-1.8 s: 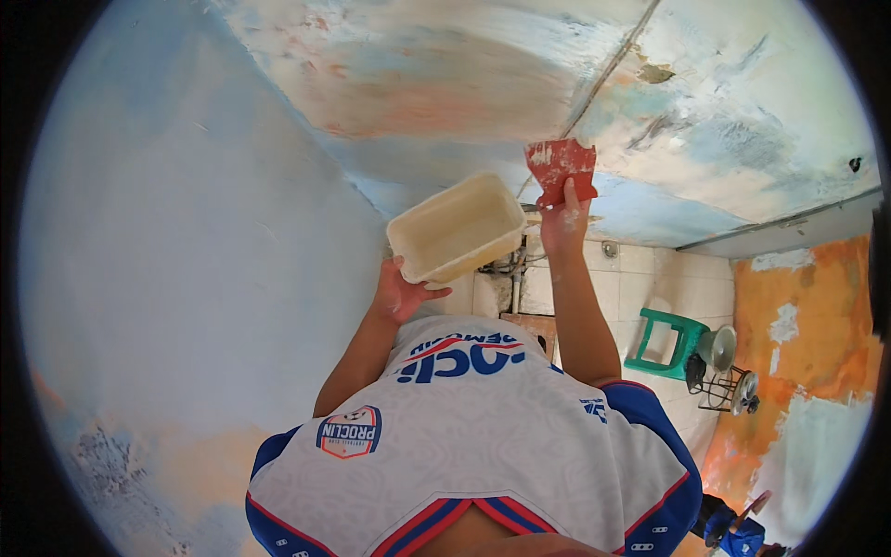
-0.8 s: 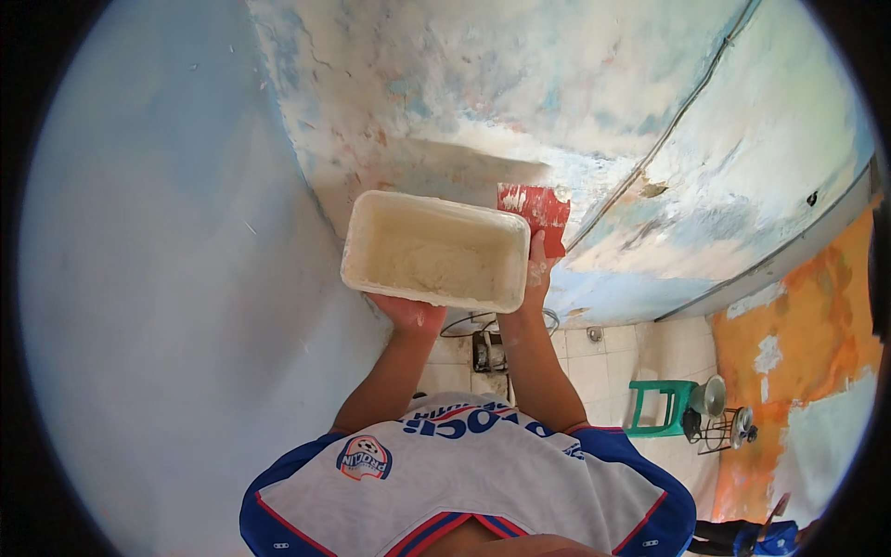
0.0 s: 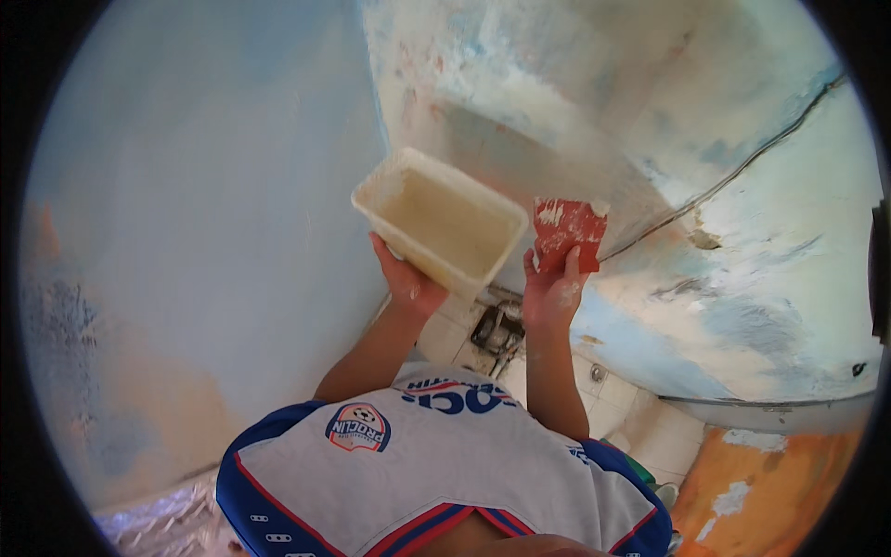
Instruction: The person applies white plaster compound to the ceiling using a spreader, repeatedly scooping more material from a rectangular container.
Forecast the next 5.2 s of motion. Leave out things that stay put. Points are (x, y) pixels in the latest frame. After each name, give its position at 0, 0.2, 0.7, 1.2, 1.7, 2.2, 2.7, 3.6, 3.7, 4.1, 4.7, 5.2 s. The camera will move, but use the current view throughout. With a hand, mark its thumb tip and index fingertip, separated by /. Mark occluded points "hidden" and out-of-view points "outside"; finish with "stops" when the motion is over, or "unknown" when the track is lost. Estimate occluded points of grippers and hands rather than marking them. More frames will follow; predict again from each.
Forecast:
cream rectangular plastic container: (440, 221) (429, 242) (400, 269) (362, 240) (367, 247) (353, 247) (354, 244) (355, 239) (366, 240) (350, 232) stops
red plaster spreader: (569, 233) (582, 253) (589, 217) outside (416, 28) (390, 14) outside outside (420, 40) outside (390, 110) (407, 110)
left hand: (374, 230)/(421, 201) (369, 256)/(415, 225) (342, 279)/(389, 247) (304, 245)/(352, 224) (307, 235)/(358, 229) (298, 238)/(347, 230) unknown
right hand: (580, 249)/(583, 237) (592, 270)/(593, 258) (602, 231)/(611, 216) outside (419, 47)/(405, 22) (399, 29)/(385, 4) outside (406, 0)/outside (419, 54)/(405, 29) (406, 9)/outside (402, 102)/(399, 78) (416, 117)/(410, 90)

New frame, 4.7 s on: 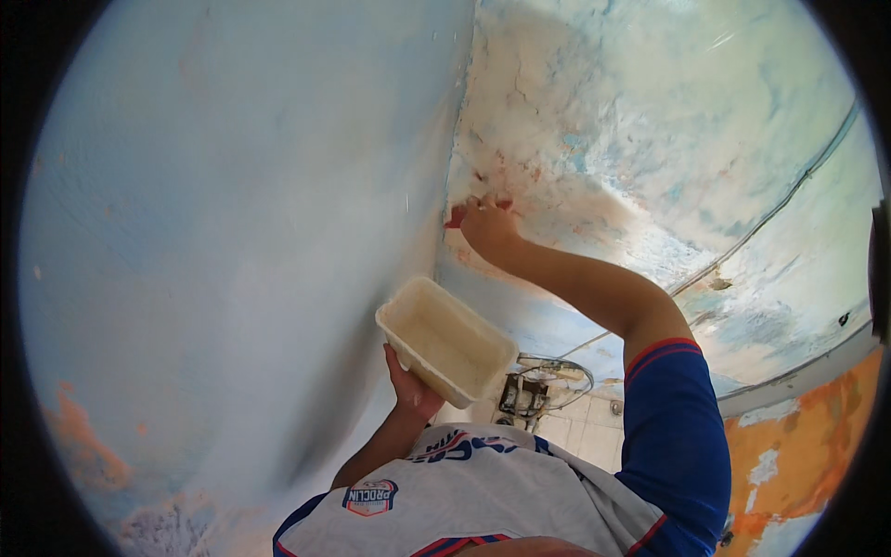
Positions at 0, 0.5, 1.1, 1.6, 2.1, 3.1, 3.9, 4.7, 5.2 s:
red plaster spreader: (465, 214) (474, 212) (456, 193) (475, 210) (484, 133) (507, 61) (484, 184) (484, 139) (469, 219)
right hand: (477, 206)/(471, 181) (482, 219)/(476, 191) (472, 186)/(467, 164) (480, 227)/(467, 206) (487, 156)/(477, 131) (516, 85)/(500, 44) (488, 191)/(476, 168) (490, 161)/(474, 129) (478, 228)/(463, 207)

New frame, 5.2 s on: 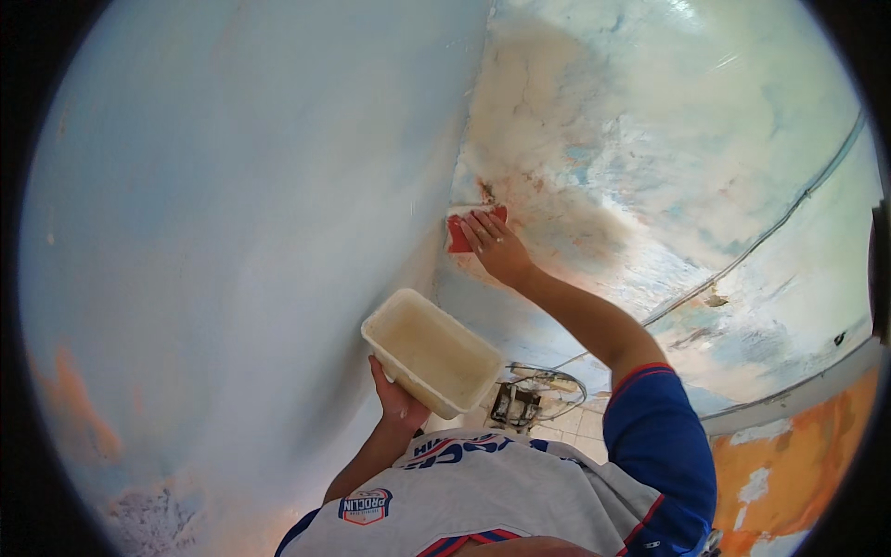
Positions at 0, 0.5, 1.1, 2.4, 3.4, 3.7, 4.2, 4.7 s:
cream rectangular plastic container: (432, 352) (428, 352) hidden (504, 320) (500, 337) (516, 329) (483, 341) (480, 343)
red plaster spreader: (475, 227) (476, 239) (469, 260) (553, 370) (572, 354) (571, 354) (552, 349) (533, 360)
right hand: (482, 237)/(469, 215) (484, 249)/(469, 232) (473, 272)/(461, 252) (573, 380)/(561, 361) (590, 358)/(576, 338) (590, 355)/(574, 333) (570, 350)/(558, 325) (547, 367)/(539, 346)

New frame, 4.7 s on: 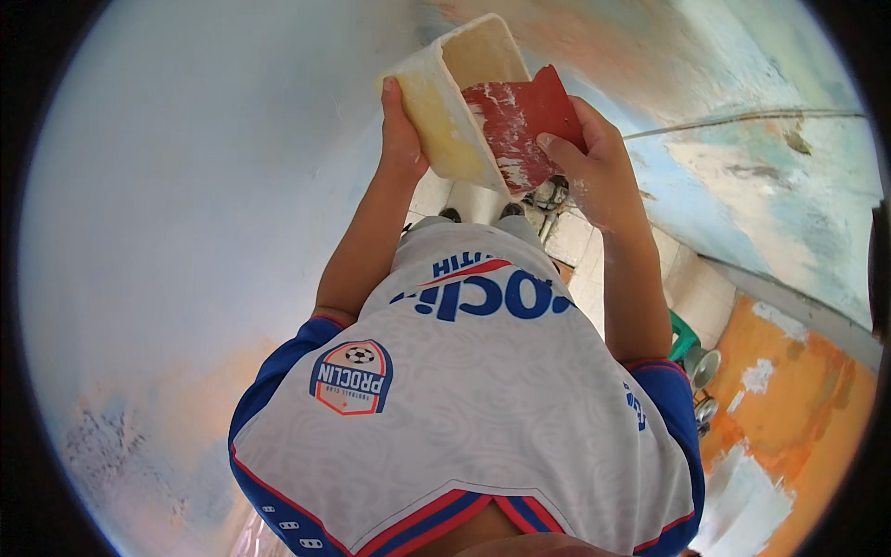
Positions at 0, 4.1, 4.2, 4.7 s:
red plaster spreader: (523, 128) (533, 57) (527, 57) (564, 50)
left hand: (380, 78)/(433, 65) (366, 103)/(418, 73) (364, 106)/(418, 76) (365, 123)/(413, 77)
right hand: (545, 141)/(536, 108) (555, 75)/(554, 52) (555, 76)/(551, 53) (592, 78)/(585, 53)

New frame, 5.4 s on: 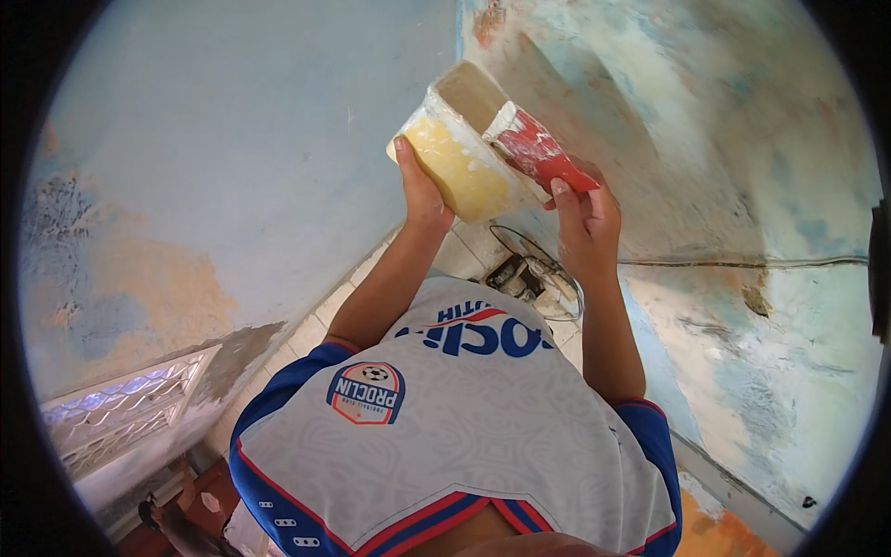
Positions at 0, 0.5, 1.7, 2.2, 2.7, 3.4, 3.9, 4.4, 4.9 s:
cream rectangular plastic container: (464, 143) (479, 138) (446, 133) (449, 118) (441, 147) (421, 165) (409, 166) (404, 166) (415, 156)
red plaster spreader: (537, 150) (546, 146) (484, 145) (457, 131) (518, 111) (513, 12) (493, 33) (482, 81) (496, 73)
left hand: (392, 140)/(432, 119) (409, 130)/(447, 110) (369, 121)/(425, 92) (374, 98)/(429, 90) (385, 106)/(435, 113) (371, 134)/(419, 138) (359, 141)/(409, 140) (353, 140)/(400, 142) (362, 130)/(410, 132)
right hand: (560, 181)/(555, 162) (569, 178)/(562, 158) (528, 157)/(521, 116) (497, 136)/(485, 92) (536, 129)/(544, 105) (517, 42)/(491, 15) (498, 59)/(492, 36) (488, 94)/(500, 89) (497, 101)/(494, 94)

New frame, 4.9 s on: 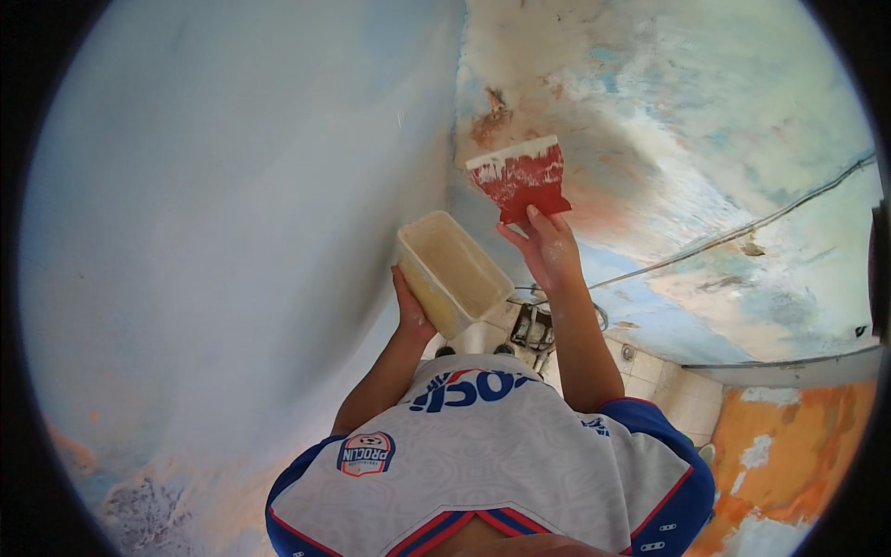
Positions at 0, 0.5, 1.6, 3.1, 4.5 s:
cream rectangular plastic container: (452, 273) (466, 260) (452, 278) hidden (443, 276)
red plaster spreader: (521, 178) (531, 219) (489, 109) (485, 115) (503, 107)
left hand: (392, 267)/(434, 251) (404, 251)/(449, 235) (391, 276)/(434, 258) unknown
right hand: (534, 205)/(526, 198) (555, 241)/(545, 218) (498, 128)/(513, 114) (491, 139)/(504, 131) (506, 123)/(519, 112)

